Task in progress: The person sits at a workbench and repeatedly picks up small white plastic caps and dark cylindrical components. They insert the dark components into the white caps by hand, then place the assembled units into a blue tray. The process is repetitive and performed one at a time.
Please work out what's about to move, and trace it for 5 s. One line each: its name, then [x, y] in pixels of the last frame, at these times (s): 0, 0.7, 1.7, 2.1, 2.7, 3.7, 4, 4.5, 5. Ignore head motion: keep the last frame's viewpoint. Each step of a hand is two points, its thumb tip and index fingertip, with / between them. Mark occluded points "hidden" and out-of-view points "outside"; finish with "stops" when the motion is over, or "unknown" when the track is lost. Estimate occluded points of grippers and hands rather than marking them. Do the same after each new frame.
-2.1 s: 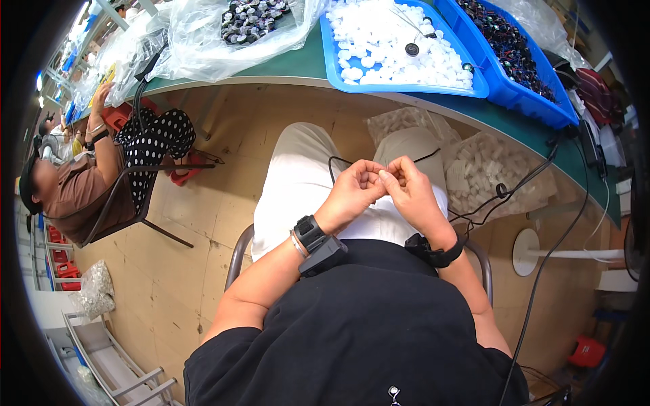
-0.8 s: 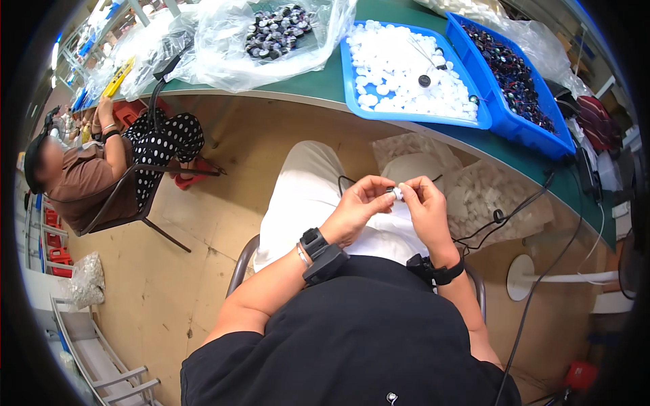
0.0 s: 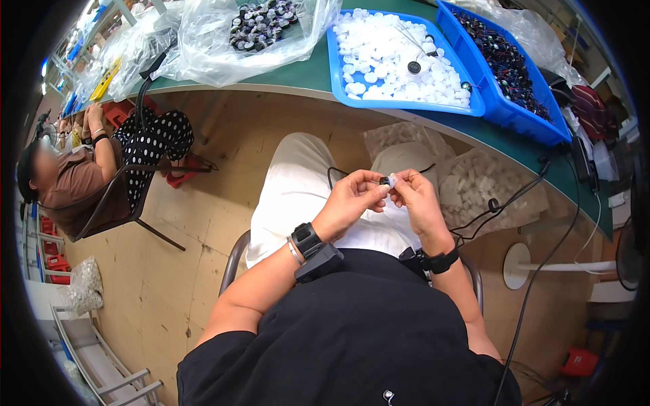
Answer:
small white plastic cap: [392, 182] [385, 185] [383, 183] [386, 144] hidden hidden hidden hidden hidden
dark cylindrical component with wires: [384, 182] [380, 188] [382, 188] [386, 153] hidden hidden hidden hidden hidden
small white plastic cap: hidden hidden hidden hidden hidden [386, 74] [380, 152] [385, 166] [380, 171]
dark cylindrical component with wires: [414, 67] [414, 67] [414, 67] [414, 67] [430, 68] [421, 106] hidden hidden hidden
left hand: [384, 189]/[383, 181] [384, 193]/[384, 186] [373, 175]/[386, 186] [366, 133]/[383, 142] [372, 71]/[372, 60] [377, 72]/[383, 68] [367, 140]/[386, 143] [372, 154]/[390, 160] [369, 160]/[385, 165]
right hand: [394, 176]/[392, 181] [389, 180]/[392, 183] [376, 193]/[385, 183] [383, 159]/[396, 126] [419, 68]/[424, 61] [425, 87]/[419, 83] [396, 154]/[395, 150] [405, 177]/[407, 177] [404, 182]/[406, 181]

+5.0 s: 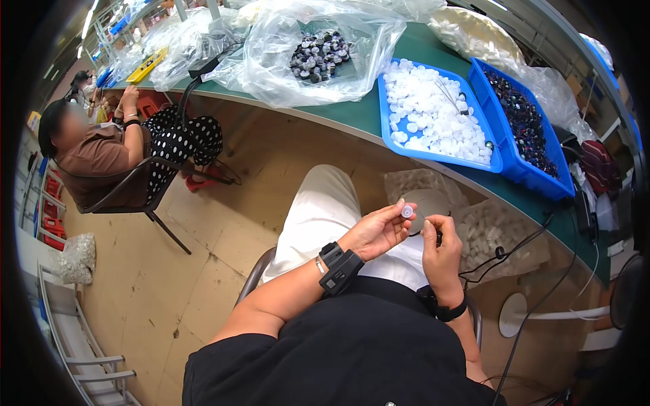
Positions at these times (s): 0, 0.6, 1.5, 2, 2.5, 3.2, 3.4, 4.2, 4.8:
left hand: [399, 200]/[412, 206] [399, 203]/[413, 209] [403, 207]/[414, 219] [403, 207]/[412, 219] [402, 207]/[410, 219] [404, 210]/[409, 220] [404, 209]/[409, 219] [406, 214]/[412, 216] [410, 221]/[415, 217]

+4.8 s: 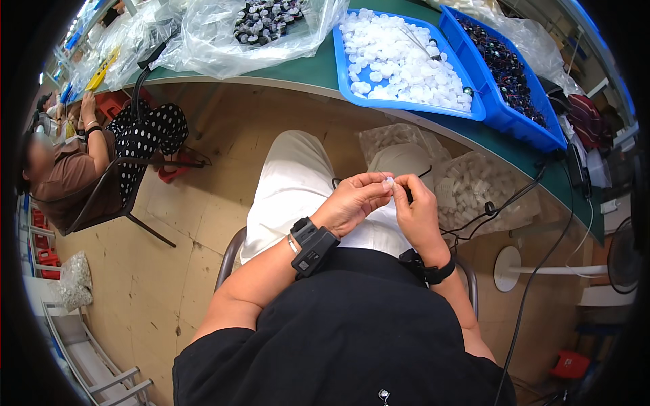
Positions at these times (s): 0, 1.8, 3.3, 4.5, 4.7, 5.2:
left hand: [386, 181]/[391, 177] [389, 184]/[393, 178] [391, 192]/[388, 185] [388, 194]/[386, 184] stops
right hand: [396, 185]/[399, 184] [396, 186]/[397, 177] [405, 175]/[400, 178] [393, 189]/[395, 186] stops

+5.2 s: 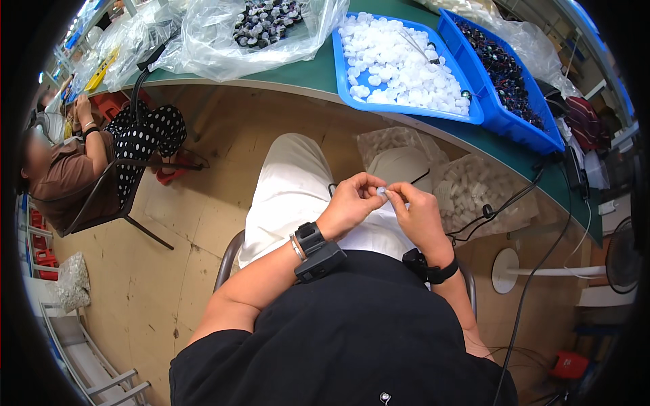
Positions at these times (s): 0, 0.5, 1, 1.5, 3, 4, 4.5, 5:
small white plastic cap: [381, 191] [382, 191] [382, 185] [385, 185] [377, 184] [394, 187] stops
dark cylindrical component with wires: hidden hidden hidden hidden [379, 178] [388, 188] [391, 194] [389, 190]
right hand: [392, 193]/[392, 189] [391, 194]/[391, 189] [390, 193]/[390, 187] [398, 185]/[398, 182] [405, 190]/[408, 191] [401, 182]/[398, 186] [401, 183]/[401, 185] [401, 186]/[394, 188]

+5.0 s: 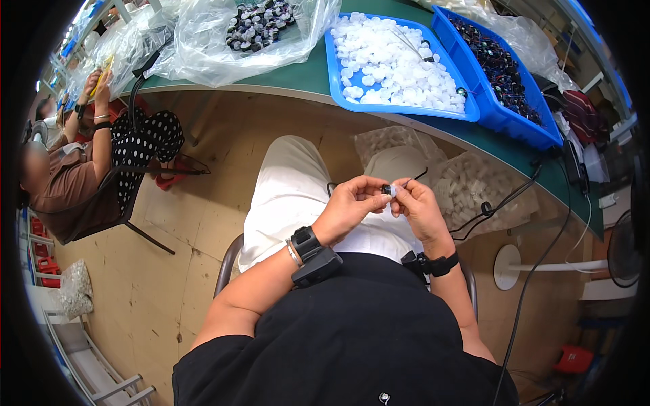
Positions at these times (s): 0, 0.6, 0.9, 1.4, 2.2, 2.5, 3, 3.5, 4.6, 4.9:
small white plastic cap: [393, 190] [391, 191] [391, 186] [389, 182] [387, 187] [376, 122] hidden hidden hidden hidden
dark cylindrical component with wires: [386, 190] [385, 192] [386, 187] [388, 189] [386, 193] [376, 129] hidden hidden hidden hidden
small white plastic cap: hidden hidden hidden hidden hidden hidden hidden hidden [370, 149] [371, 175]
dark cylindrical component with wires: [428, 59] [428, 59] [428, 59] [428, 59] [428, 59] [428, 59] [424, 53] [452, 68] [424, 187] [413, 199]
left hand: [386, 197]/[386, 188] [385, 200]/[386, 190] [385, 191]/[389, 188] [378, 181]/[391, 188] [380, 181]/[390, 189] [357, 110]/[381, 127] [356, 56]/[357, 55] [380, 84]/[378, 75] [358, 137]/[371, 139] [358, 169]/[374, 166]
right hand: [398, 185]/[391, 188] [394, 187]/[393, 192] [395, 183]/[395, 189] [379, 197]/[385, 178] [383, 197]/[389, 185] [414, 134]/[423, 109] [421, 55]/[427, 60] [449, 50]/[443, 46] [407, 170]/[408, 171] [394, 184]/[398, 183]

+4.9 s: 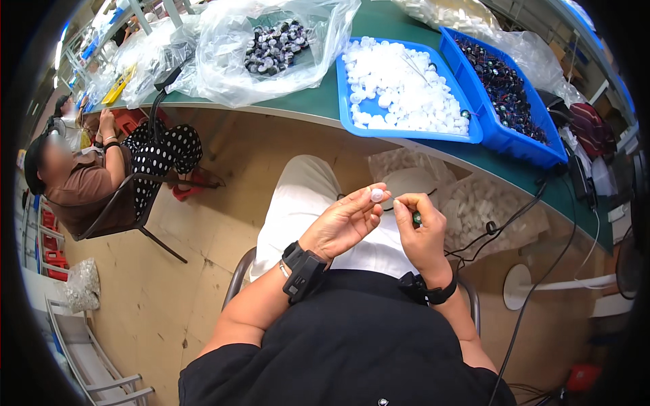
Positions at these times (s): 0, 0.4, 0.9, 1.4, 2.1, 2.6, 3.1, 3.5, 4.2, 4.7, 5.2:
small white plastic cap: [377, 195] [374, 198] [374, 204] [376, 204] [374, 207] stops
left hand: [365, 189]/[380, 187] [362, 188]/[378, 195] [367, 192]/[386, 198] [367, 194]/[388, 201] [367, 194]/[382, 204] [366, 194]/[384, 203] [370, 197]/[381, 208] stops
right hand: [398, 204]/[402, 203] [393, 210]/[397, 211] [391, 212]/[396, 212] [392, 211]/[396, 212] [390, 211]/[392, 212] stops

